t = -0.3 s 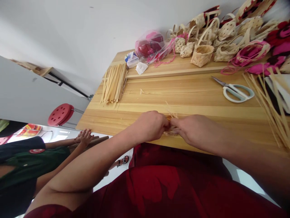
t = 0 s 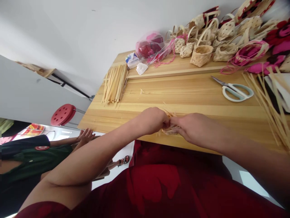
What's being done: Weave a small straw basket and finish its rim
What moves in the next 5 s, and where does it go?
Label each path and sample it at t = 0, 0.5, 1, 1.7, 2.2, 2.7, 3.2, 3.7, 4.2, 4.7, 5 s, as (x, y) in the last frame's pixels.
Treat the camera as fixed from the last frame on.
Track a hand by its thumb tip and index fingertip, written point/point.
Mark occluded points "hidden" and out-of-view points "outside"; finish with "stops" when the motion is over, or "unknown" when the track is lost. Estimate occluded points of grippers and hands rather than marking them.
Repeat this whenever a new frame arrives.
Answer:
small unfinished straw basket: (170, 125) (171, 126) (171, 128) (170, 127) (169, 128) (168, 132) (168, 129) (169, 128) (169, 126) stops
left hand: (161, 124)/(166, 129) (162, 126)/(166, 131) (163, 127)/(166, 133) (163, 126)/(168, 133) (164, 144)/(157, 132) (156, 138)/(163, 128) (171, 153)/(172, 128) (161, 133)/(167, 137) (169, 136)/(170, 136) (166, 133)/(168, 135) (167, 130)/(170, 135)
right hand: (177, 126)/(171, 128) (175, 129)/(173, 132) (175, 129)/(174, 132) (176, 132)/(176, 134) (181, 137)/(179, 146) (179, 139)/(176, 147) (178, 135)/(176, 141) (178, 133)/(179, 140) (178, 132)/(179, 138) (176, 133)/(174, 136) (178, 134)/(174, 135)

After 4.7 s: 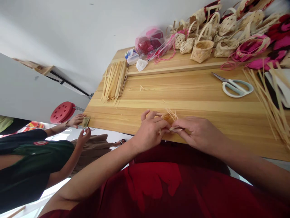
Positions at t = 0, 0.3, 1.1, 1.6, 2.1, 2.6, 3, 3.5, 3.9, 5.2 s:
left hand: (166, 128)/(168, 130) (167, 126)/(169, 130) (165, 127)/(169, 129) (169, 126)/(168, 126) (169, 125)/(166, 128) (169, 120)/(170, 123) (169, 122)/(168, 125) (174, 123)/(170, 126) (167, 121)/(166, 124) (167, 121)/(164, 123)
right hand: (176, 129)/(174, 132) (178, 129)/(173, 130) (182, 134)/(171, 131) (176, 134)/(172, 132) (173, 127)/(175, 130) (172, 128)/(173, 131) (177, 128)/(177, 133) (177, 128)/(177, 133) (176, 126)/(168, 124) (174, 115)/(172, 118)

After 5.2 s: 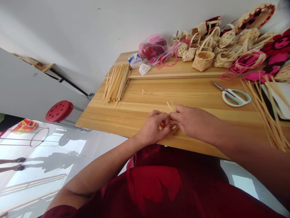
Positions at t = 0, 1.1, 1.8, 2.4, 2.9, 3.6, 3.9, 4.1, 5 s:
left hand: (169, 126)/(166, 128) (164, 127)/(169, 131) (165, 129)/(165, 132) (170, 133)/(167, 133) (170, 132)/(167, 133) (171, 132)/(168, 132) (170, 131)/(168, 132) (170, 131)/(168, 132) (168, 132)/(171, 134)
right hand: (175, 121)/(174, 123) (171, 130)/(172, 127) (173, 128)/(172, 131) (172, 129)/(172, 132) (173, 128)/(173, 132) (172, 129)/(174, 131) (172, 129)/(173, 129) (171, 129)/(173, 129) (175, 131)/(171, 129)

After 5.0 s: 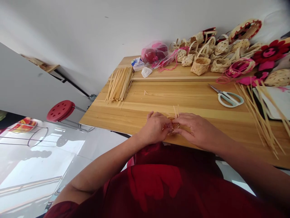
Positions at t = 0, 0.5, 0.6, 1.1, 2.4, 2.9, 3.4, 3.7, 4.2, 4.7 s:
short flat bamboo strip tool: hidden hidden hidden (181, 117) (184, 131) (185, 127) (188, 124) (186, 123) stops
left hand: (169, 129)/(171, 131) (170, 130)/(171, 131) (171, 129)/(173, 130) (174, 131)/(177, 133) (175, 135)/(176, 136) (174, 133)/(173, 134) (172, 131)/(176, 134) (172, 127)/(174, 131) (172, 129)/(174, 131) (172, 131)/(172, 133)
right hand: (175, 128)/(171, 127) (177, 124)/(171, 114) (176, 123)/(172, 114) (178, 124)/(180, 111) (185, 130)/(178, 130) (180, 130)/(183, 134) (180, 126)/(184, 131) (178, 127)/(181, 131) stops

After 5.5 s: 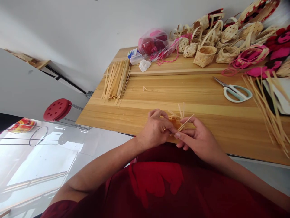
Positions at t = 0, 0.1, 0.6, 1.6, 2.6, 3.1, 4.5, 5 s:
left hand: (169, 128)/(177, 135) (169, 128)/(177, 135) (173, 129)/(176, 129) (171, 129)/(171, 130) (175, 127)/(173, 130) (174, 126)/(174, 130) (175, 130)/(173, 131) (179, 130)/(176, 130)
right hand: (174, 132)/(180, 123) (173, 133)/(181, 123) (172, 132)/(180, 123) (178, 128)/(181, 132) (179, 124)/(186, 128) (185, 122)/(184, 127) (181, 124)/(181, 123) (183, 120)/(183, 122)

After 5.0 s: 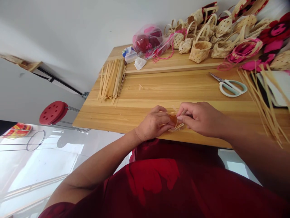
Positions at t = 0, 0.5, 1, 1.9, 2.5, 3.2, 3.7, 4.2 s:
small unfinished straw basket: (174, 122) (174, 121) (174, 122) (170, 122) (169, 123) (165, 122) (165, 120) (165, 119)
short flat bamboo strip tool: (185, 116) (183, 111) (180, 111) (175, 111) (174, 112) (175, 117) (178, 123) (170, 129)
left hand: (176, 127)/(174, 128) (176, 127)/(174, 128) (171, 123)/(171, 128) (167, 121)/(165, 127) (164, 127)/(167, 131) (162, 125)/(165, 129) (162, 123)/(165, 123) (159, 122)/(161, 124)
right hand: (180, 117)/(180, 119) (179, 114)/(178, 114) (175, 115)/(176, 115) (171, 116)/(171, 117) (167, 116)/(170, 117) (171, 122)/(171, 121) (173, 126)/(171, 129) (172, 130)/(167, 124)

